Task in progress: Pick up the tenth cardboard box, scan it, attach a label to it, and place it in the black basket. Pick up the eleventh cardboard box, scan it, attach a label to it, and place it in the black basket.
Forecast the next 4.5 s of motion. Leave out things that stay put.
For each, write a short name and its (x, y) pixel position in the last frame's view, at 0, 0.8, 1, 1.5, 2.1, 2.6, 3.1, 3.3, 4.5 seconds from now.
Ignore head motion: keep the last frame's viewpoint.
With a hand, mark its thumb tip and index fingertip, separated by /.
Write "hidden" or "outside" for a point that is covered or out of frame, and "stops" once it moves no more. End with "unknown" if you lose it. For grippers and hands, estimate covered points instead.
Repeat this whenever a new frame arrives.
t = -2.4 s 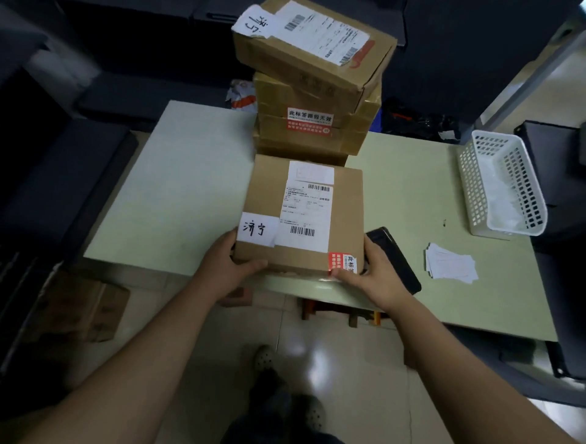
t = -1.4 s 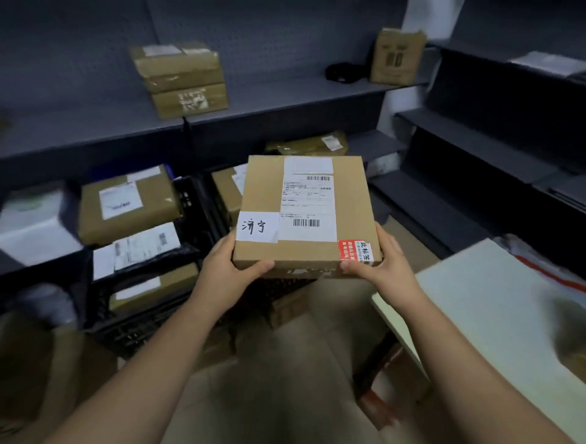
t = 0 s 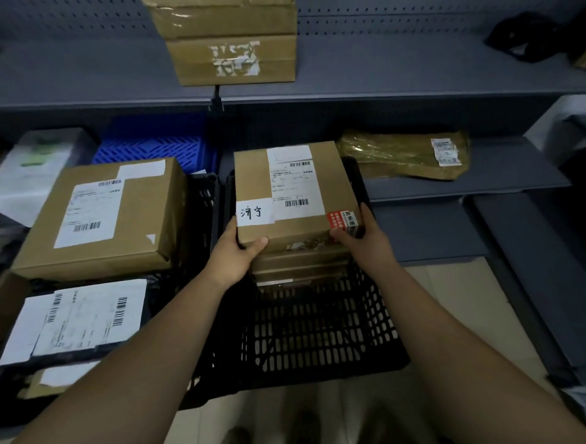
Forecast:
square cardboard box with red corner sticker: (295, 198) (333, 269) (333, 269) (333, 269) (333, 269) (333, 269) hidden hidden hidden
left hand: (266, 239)/(248, 213) outside unknown
right hand: (334, 230)/(363, 204) outside unknown

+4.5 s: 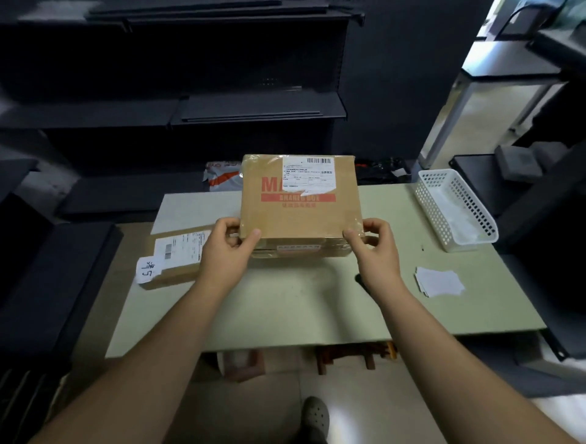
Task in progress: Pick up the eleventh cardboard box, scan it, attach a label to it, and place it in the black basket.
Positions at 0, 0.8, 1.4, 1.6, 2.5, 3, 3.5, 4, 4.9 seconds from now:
taped cardboard box with red lettering: (299, 201) (314, 261) (339, 257) stops
black handheld scanner: (361, 281) (383, 291) (391, 275) (400, 254) (401, 247) (378, 286) (385, 290) stops
white adhesive label: hidden hidden hidden hidden hidden (446, 280) (441, 282) (450, 259) (353, 175)
left hand: (257, 228)/(244, 221) (291, 278)/(265, 259) (326, 282)/(298, 262) (327, 281)/(299, 260) (322, 265)/(299, 248) (354, 259)/(338, 245) (354, 262)/(339, 246) (357, 257)/(340, 241) (332, 172)/(326, 159)
right hand: (348, 228)/(360, 221) (381, 295)/(391, 278) (390, 290)/(394, 264) (406, 266)/(394, 240) (400, 260)/(401, 235) (378, 299)/(383, 275) (451, 284)/(455, 275) (455, 257)/(456, 260) (365, 184)/(366, 181)

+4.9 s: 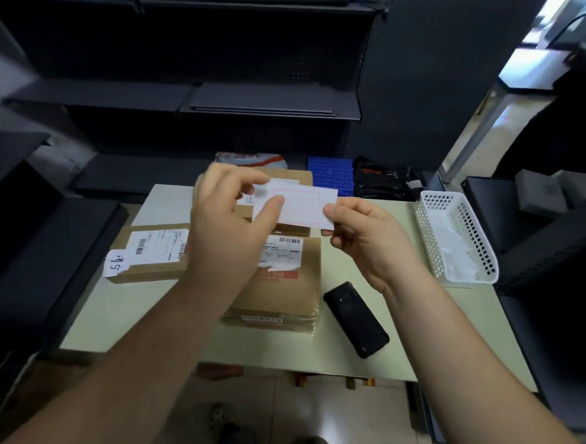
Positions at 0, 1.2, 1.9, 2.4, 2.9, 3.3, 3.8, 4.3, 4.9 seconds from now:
white adhesive label: (295, 205) (351, 198) (389, 189) (362, 182) (368, 184) (385, 178) (376, 177) (385, 140) (411, 142)
left hand: (276, 196)/(269, 181) (348, 199)/(350, 171) (365, 187)/(372, 178) (358, 179)/(361, 165) (353, 182)/(362, 171) (367, 181)/(374, 173) (358, 185)/(369, 173) (375, 182)/(368, 166) (378, 184)/(380, 175)
right hand: (323, 211)/(324, 208) (360, 190)/(362, 195) (381, 200)/(372, 193) (395, 187)/(363, 180) (377, 195)/(378, 191) (379, 192)/(380, 192) (393, 183)/(370, 186) (390, 186)/(395, 188) (390, 193)/(389, 189)

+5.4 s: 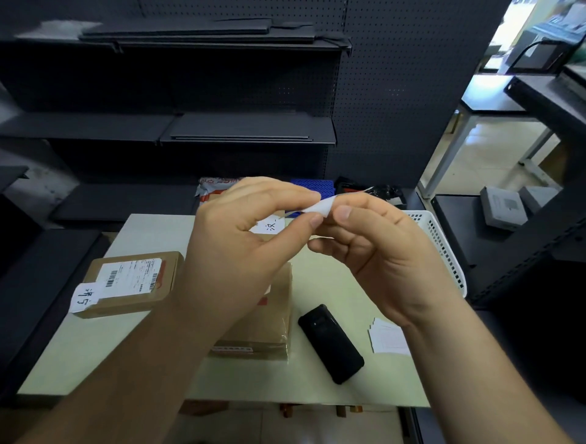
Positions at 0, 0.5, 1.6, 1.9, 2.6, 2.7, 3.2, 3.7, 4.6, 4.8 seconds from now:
white adhesive label: (320, 207) (328, 202) (371, 177) (351, 196) (365, 200) (373, 208) (380, 220) (323, 229) (234, 308) (233, 315)
white label backing paper: hidden hidden hidden hidden (400, 221) (415, 236) (426, 264) hidden hidden hidden
left hand: (309, 211)/(311, 194) (316, 209)/(317, 194) (333, 213)/(336, 210) (332, 202)/(346, 213) (346, 191)/(354, 192) (350, 197)/(363, 198) (361, 216)/(368, 217) (325, 223)/(321, 226) (208, 296)/(210, 302) (208, 306)/(206, 314)
right hand: (329, 219)/(318, 215) (330, 222)/(322, 218) (346, 216)/(341, 223) (363, 223)/(360, 225) (408, 231)/(413, 231) (428, 254)/(433, 254) (436, 255)/(435, 251) (318, 245)/(320, 213) (257, 304)/(258, 307) (260, 306)/(255, 311)

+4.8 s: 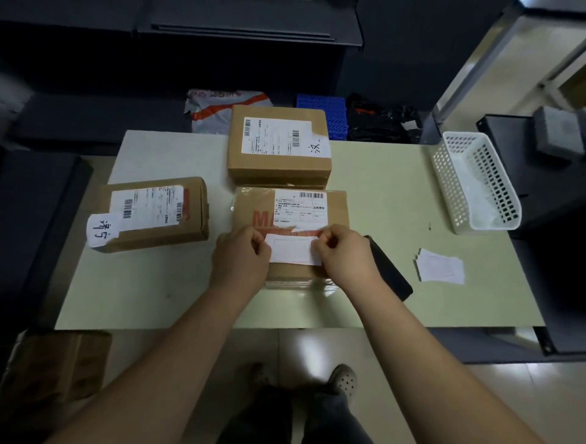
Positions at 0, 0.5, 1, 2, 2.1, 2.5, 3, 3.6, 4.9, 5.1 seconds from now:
taped cardboard box with red lettering: (291, 234) (291, 234) (290, 239) outside outside hidden outside outside outside outside
white adhesive label: (294, 250) (299, 254) (293, 252) outside outside hidden outside outside outside outside
left hand: (262, 240)/(263, 249) (277, 251)/(277, 236) (253, 250)/(239, 226) outside outside unknown
right hand: (323, 240)/(320, 246) (322, 248)/(323, 237) (346, 255)/(351, 248) outside/(73, 356) outside outside outside outside outside outside

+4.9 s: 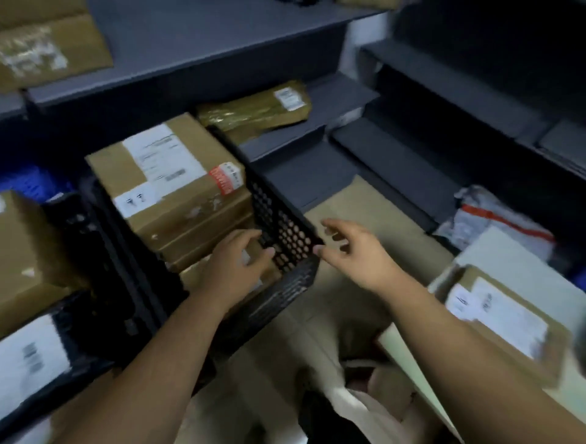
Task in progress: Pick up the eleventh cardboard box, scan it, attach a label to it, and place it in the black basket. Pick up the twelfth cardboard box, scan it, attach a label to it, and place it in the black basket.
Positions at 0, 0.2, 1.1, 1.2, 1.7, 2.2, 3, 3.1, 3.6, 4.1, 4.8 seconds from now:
left hand: (272, 247)/(263, 231) (386, 286)/(371, 259) outside outside outside outside outside outside outside outside outside
right hand: (315, 251)/(320, 225) (440, 318)/(449, 290) outside outside outside outside outside outside outside outside outside

